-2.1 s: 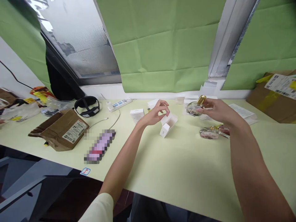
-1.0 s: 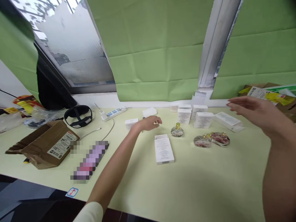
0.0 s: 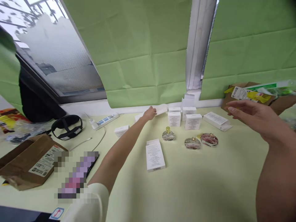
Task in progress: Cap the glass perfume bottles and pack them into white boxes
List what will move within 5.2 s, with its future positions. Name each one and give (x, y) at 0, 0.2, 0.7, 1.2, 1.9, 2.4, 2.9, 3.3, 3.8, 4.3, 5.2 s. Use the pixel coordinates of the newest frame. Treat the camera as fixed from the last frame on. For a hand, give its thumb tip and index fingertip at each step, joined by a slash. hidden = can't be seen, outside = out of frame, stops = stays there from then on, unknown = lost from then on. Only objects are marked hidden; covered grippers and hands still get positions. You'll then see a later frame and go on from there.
white perfume box with printed text: (155, 155) (155, 155) (155, 155) (156, 157) (160, 147) (161, 148) (162, 148) (162, 148) (162, 148) (161, 148) (159, 147)
white cardboard box insert: (160, 110) (149, 107) (169, 140) (169, 140) (151, 132) (149, 139) (150, 137) (153, 135) (151, 137) (152, 135) (153, 134)
left hand: (158, 113)/(157, 111) (149, 114)/(150, 115) (160, 141)/(159, 129) (154, 145)/(152, 142) (158, 145)/(157, 138) (159, 147)/(156, 135) (158, 145)/(155, 135) (156, 143)/(156, 135) (154, 142)/(155, 134) (154, 142)/(155, 132) (153, 141)/(153, 131)

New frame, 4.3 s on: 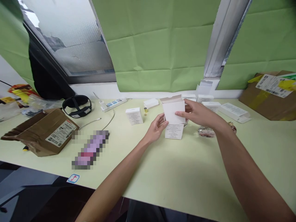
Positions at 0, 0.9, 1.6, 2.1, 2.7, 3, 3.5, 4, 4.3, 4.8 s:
white cardboard box insert: (174, 110) (175, 108) (175, 108) (175, 111) (179, 112) (180, 113) (181, 112) (179, 116) (179, 117) (178, 123)
right hand: (177, 114)/(175, 108) (178, 112)/(176, 108) (178, 114)/(177, 109) (178, 116)/(176, 109) (182, 116)/(182, 112) (184, 118)/(181, 114) (183, 117)/(183, 111) (182, 119)/(182, 114) (182, 114)/(181, 116) (176, 124)/(173, 124)

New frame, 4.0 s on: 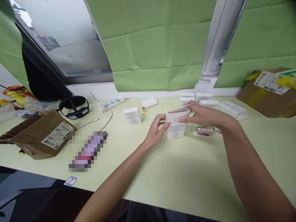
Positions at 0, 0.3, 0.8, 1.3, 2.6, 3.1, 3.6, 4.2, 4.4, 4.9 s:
white perfume box with printed text: (176, 129) (177, 128) (176, 130) (177, 130) (173, 127) (173, 127) (174, 127) (172, 129) (171, 128) (169, 126)
white cardboard box insert: (178, 115) (177, 116) (176, 122) hidden hidden hidden hidden hidden hidden hidden
left hand: (169, 123)/(170, 116) (170, 124)/(172, 116) (170, 123)/(171, 116) (171, 122)/(172, 117) (172, 127)/(168, 112) (173, 127)/(169, 113) (171, 127)/(167, 115) (167, 122)/(164, 122) (166, 120)/(162, 120) (163, 119)/(159, 120)
right hand: (180, 119)/(180, 113) (180, 113)/(179, 115) (174, 124)/(171, 124) (176, 123)/(173, 123) (173, 115)/(173, 118) (173, 119)/(175, 121) (175, 115)/(176, 115) (176, 111)/(175, 105) stops

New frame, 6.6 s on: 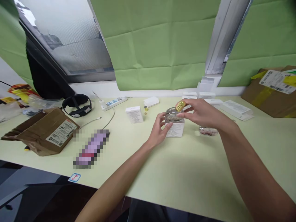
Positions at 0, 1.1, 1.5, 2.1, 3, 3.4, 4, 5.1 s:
round clear perfume bottle with gold cap: (174, 113) (172, 121) (174, 121) (174, 122) hidden hidden hidden hidden
left hand: (172, 124)/(168, 114) (173, 124)/(172, 118) (172, 124)/(174, 116) (172, 123)/(172, 116) (169, 121)/(171, 124) (169, 121)/(168, 117) (172, 124)/(176, 121) (170, 122)/(174, 116)
right hand: (176, 116)/(177, 113) (173, 123)/(175, 126) (179, 119)/(174, 121) (185, 121)/(181, 119) (180, 122)/(182, 124) (181, 117)/(173, 117) (180, 124)/(173, 121) (180, 121)/(174, 118)

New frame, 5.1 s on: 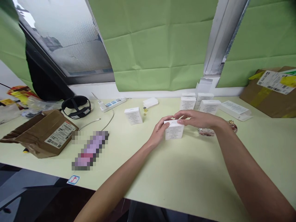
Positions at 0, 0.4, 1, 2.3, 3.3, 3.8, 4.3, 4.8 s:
white perfume box with printed text: (174, 130) (174, 129) (166, 117) (157, 115) stops
white perfume box with pink flower picture: (235, 110) (235, 110) (235, 108) (175, 128) (181, 128) (181, 119) (181, 117) (182, 116)
left hand: (169, 123)/(173, 117) (171, 124)/(174, 116) (163, 116)/(170, 110) (173, 123)/(172, 119) (179, 136)/(176, 127) (182, 133)/(173, 117) (179, 130)/(175, 116) (180, 131)/(178, 118)
right hand: (179, 122)/(173, 119) (183, 119)/(177, 112) (234, 114)/(243, 104) (184, 147)/(184, 122) (195, 129)/(190, 120) (191, 132)/(190, 126) (191, 131)/(188, 122) (191, 131)/(190, 122)

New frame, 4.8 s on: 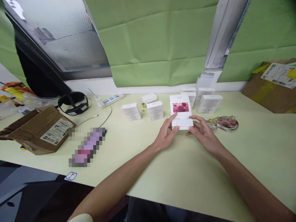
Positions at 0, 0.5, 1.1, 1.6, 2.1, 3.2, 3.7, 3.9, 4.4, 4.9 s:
white perfume box with printed text: (155, 111) (155, 111) (155, 111) (155, 111) (155, 111) (167, 103) stops
white perfume box with pink flower picture: (181, 112) (181, 112) (182, 113) (181, 117) (183, 120) (187, 120) stops
round pinkish glass perfume bottle: (210, 126) (210, 126) (210, 126) (210, 126) (210, 126) (210, 126) (210, 126) (210, 126) (212, 128) (179, 129)
left hand: (179, 128)/(177, 114) (179, 128)/(178, 115) (179, 128)/(179, 119) (179, 128)/(179, 121) (177, 126)/(177, 122) (167, 99)/(168, 94) unknown
right hand: (190, 127)/(189, 118) (192, 126)/(190, 119) (193, 127)/(188, 122) (189, 128)/(187, 125) (191, 129)/(188, 127) (210, 128)/(210, 123) (210, 129)/(210, 123) (211, 129)/(210, 124) (212, 130)/(211, 125) (184, 131)/(180, 125)

